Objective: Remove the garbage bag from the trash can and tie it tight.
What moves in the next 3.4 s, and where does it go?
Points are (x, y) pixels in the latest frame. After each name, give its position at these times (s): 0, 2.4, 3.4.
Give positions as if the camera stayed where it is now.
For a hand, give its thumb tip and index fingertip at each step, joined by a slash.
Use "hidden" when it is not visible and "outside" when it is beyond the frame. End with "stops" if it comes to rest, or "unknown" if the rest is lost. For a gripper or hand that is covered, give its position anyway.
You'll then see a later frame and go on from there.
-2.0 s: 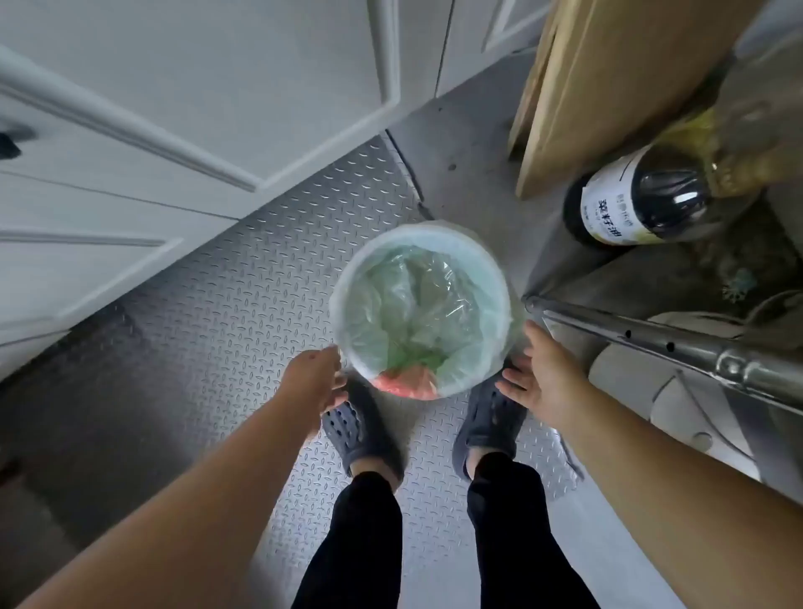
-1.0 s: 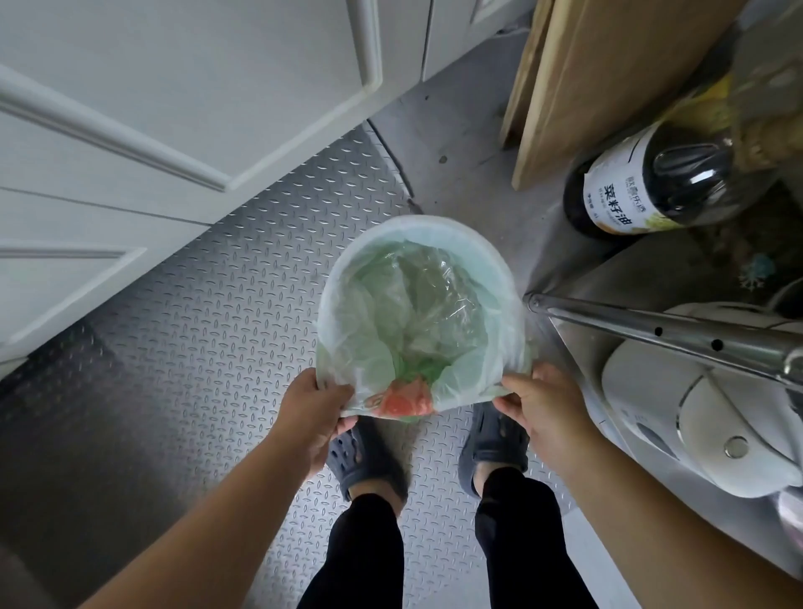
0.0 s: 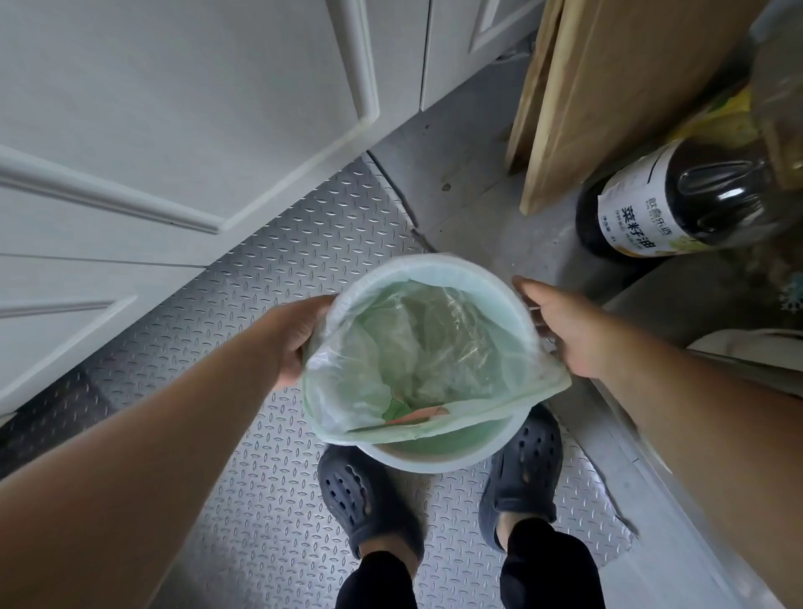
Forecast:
left hand: (364, 322)/(359, 327) (400, 369)/(394, 311) (373, 305)/(393, 311)
right hand: (506, 281)/(505, 313) (459, 348)/(476, 270) (445, 300)/(437, 299)

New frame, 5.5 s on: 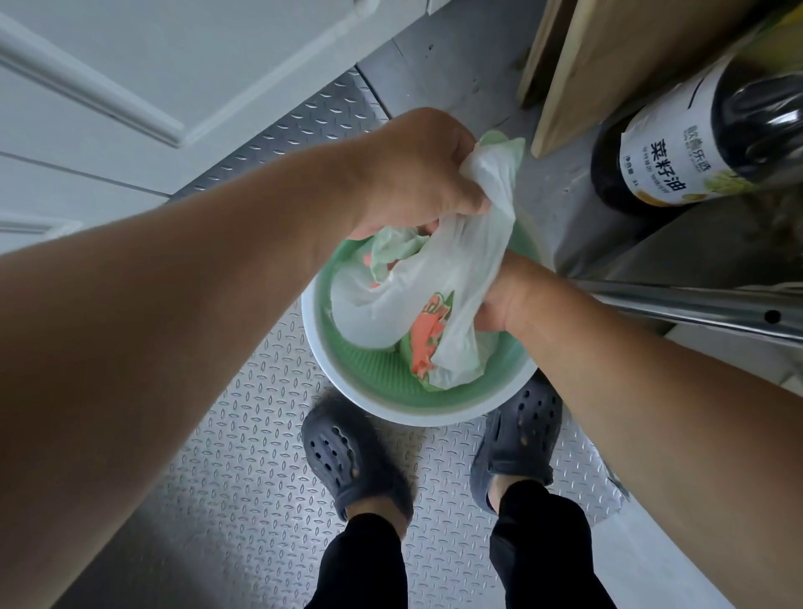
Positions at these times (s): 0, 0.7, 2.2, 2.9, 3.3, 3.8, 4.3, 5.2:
translucent plastic garbage bag: (429, 286) (426, 329) (448, 296) (440, 317) (430, 312) (419, 292) (422, 292) (412, 302)
left hand: (479, 211)/(474, 208) (524, 228)/(521, 221) (410, 293)/(436, 282) (429, 281)/(428, 289) (424, 246)/(439, 276) (335, 245)/(353, 262) (342, 237)/(358, 253) (362, 250)/(375, 256)
right hand: (429, 253)/(425, 263) (389, 267)/(388, 284) (444, 220)/(413, 242) (445, 280)/(459, 270) (449, 270)/(462, 268) (493, 273)/(478, 292) (494, 263)/(488, 282) (419, 289)/(433, 318)

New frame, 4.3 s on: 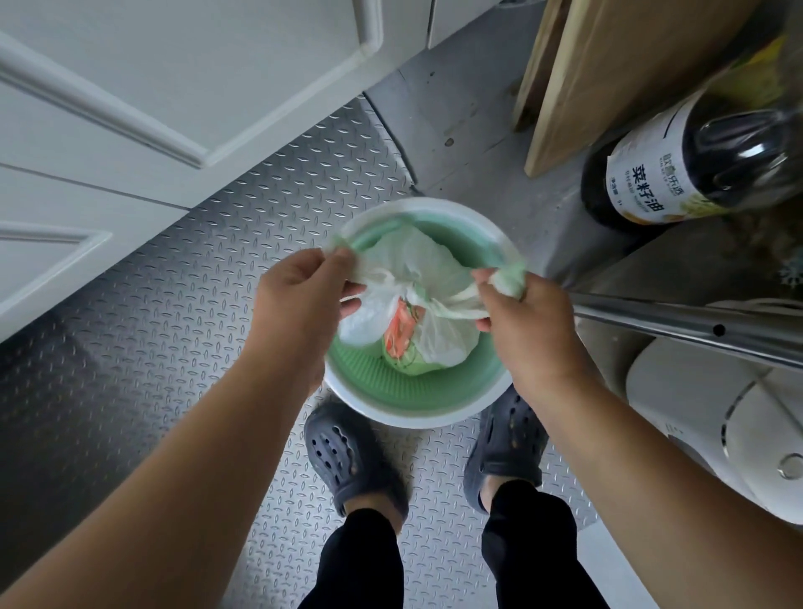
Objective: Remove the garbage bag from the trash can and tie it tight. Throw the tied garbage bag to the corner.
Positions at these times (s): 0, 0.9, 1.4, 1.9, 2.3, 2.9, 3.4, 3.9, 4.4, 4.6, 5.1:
translucent plastic garbage bag: (414, 303) (404, 312) (416, 574) hidden hidden hidden hidden hidden hidden hidden hidden
left hand: (344, 253)/(357, 267) (359, 267)/(370, 272) outside unknown
right hand: (479, 278)/(474, 295) (410, 300)/(422, 326) (549, 553)/(583, 604) unknown

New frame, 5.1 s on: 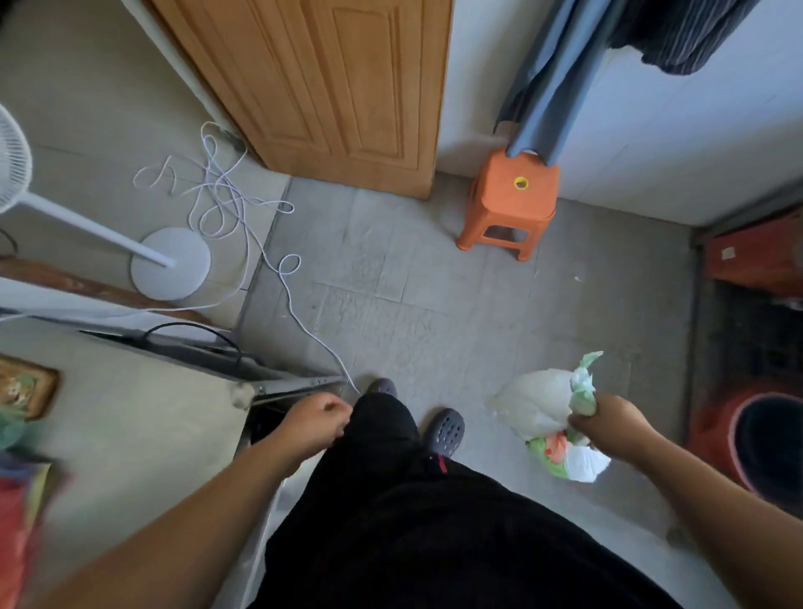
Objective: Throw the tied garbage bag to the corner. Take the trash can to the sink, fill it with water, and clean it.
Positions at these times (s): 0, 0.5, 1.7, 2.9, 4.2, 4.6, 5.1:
translucent plastic garbage bag: (550, 421) (506, 258) (203, 163) (230, 325) (237, 317) (237, 317) hidden
left hand: (346, 411)/(351, 421) (306, 281)/(307, 283) (276, 261)/(279, 258) (292, 320)/(302, 321) (362, 276)/(366, 267) (465, 255)/(466, 244) (617, 360)/(615, 347)
right hand: (574, 421)/(581, 428) (540, 246)/(540, 250) (220, 153)/(214, 148) (235, 322)/(232, 321) (237, 181)/(233, 172) (271, 252)/(263, 242) (358, 420)/(353, 408)

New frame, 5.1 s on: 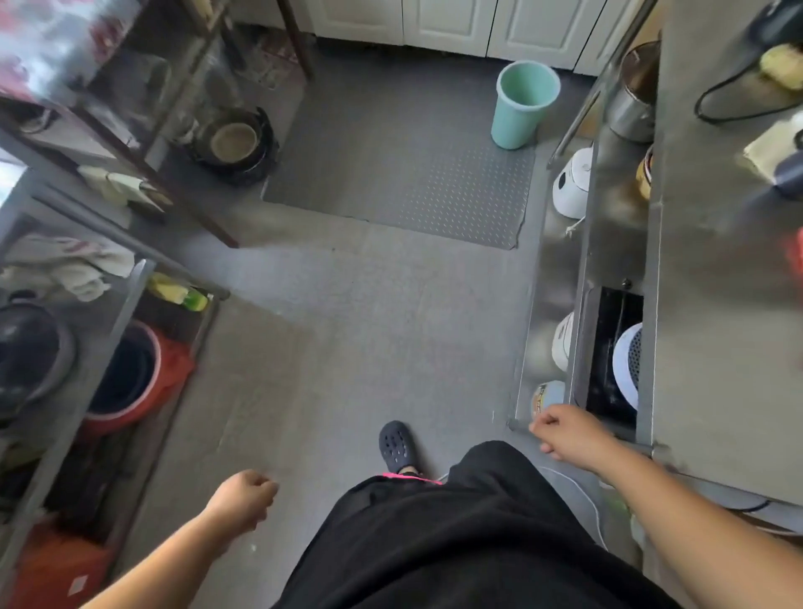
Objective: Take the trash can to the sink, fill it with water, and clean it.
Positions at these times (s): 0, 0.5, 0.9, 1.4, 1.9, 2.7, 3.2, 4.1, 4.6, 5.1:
green trash can with white rim: (523, 103) (523, 103) (523, 103) (523, 103) (523, 103) (523, 103) (521, 103) (461, 7) (410, 29) (330, 127)
left hand: (269, 493)/(268, 508) (359, 289)/(360, 299) (364, 195)/(363, 203) (360, 61)/(357, 64) (457, 18)/(456, 20) (503, 88)/(494, 101) (501, 107)/(499, 108) (444, 11)/(437, 16) (415, 36)/(406, 46) (348, 133)/(340, 141)
right hand: (533, 428)/(539, 440) (545, 358)/(559, 356) (530, 176)/(536, 188) (544, 123)/(546, 120) (579, 73)/(588, 66) (527, 117)/(527, 118) (521, 133)/(521, 136) (546, 17)/(553, 20) outside (384, 18)/(393, 19)

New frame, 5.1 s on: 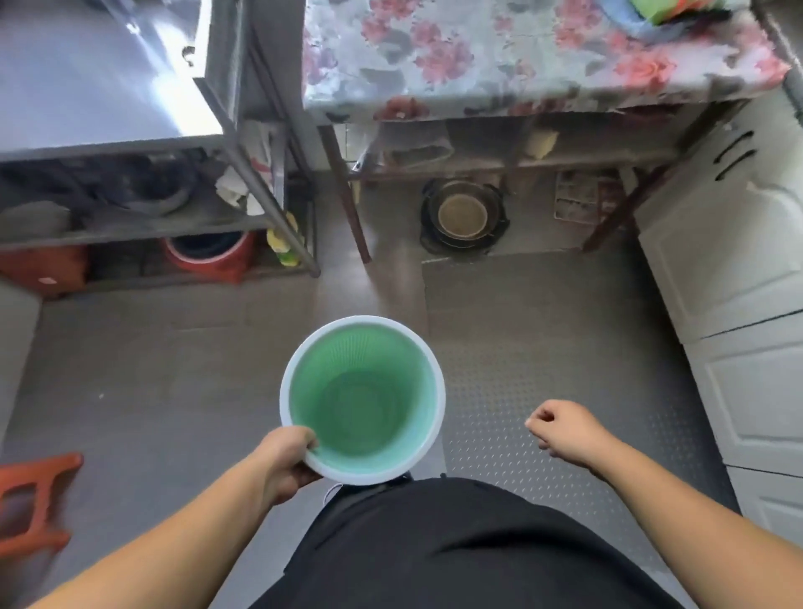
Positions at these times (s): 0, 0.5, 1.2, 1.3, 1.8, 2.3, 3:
green trash can with white rim: (361, 399) (245, 412) (160, 366) (151, 377) (30, 397) outside outside
left hand: (312, 455)/(322, 434) (210, 480)/(216, 458) (160, 412)/(154, 408) (149, 419)/(144, 417) outside outside outside
right hand: (530, 424)/(534, 437) (459, 372)/(469, 378) (267, 238)/(276, 241) (235, 234)/(244, 238) (200, 245)/(208, 242) (90, 227)/(88, 217) outside

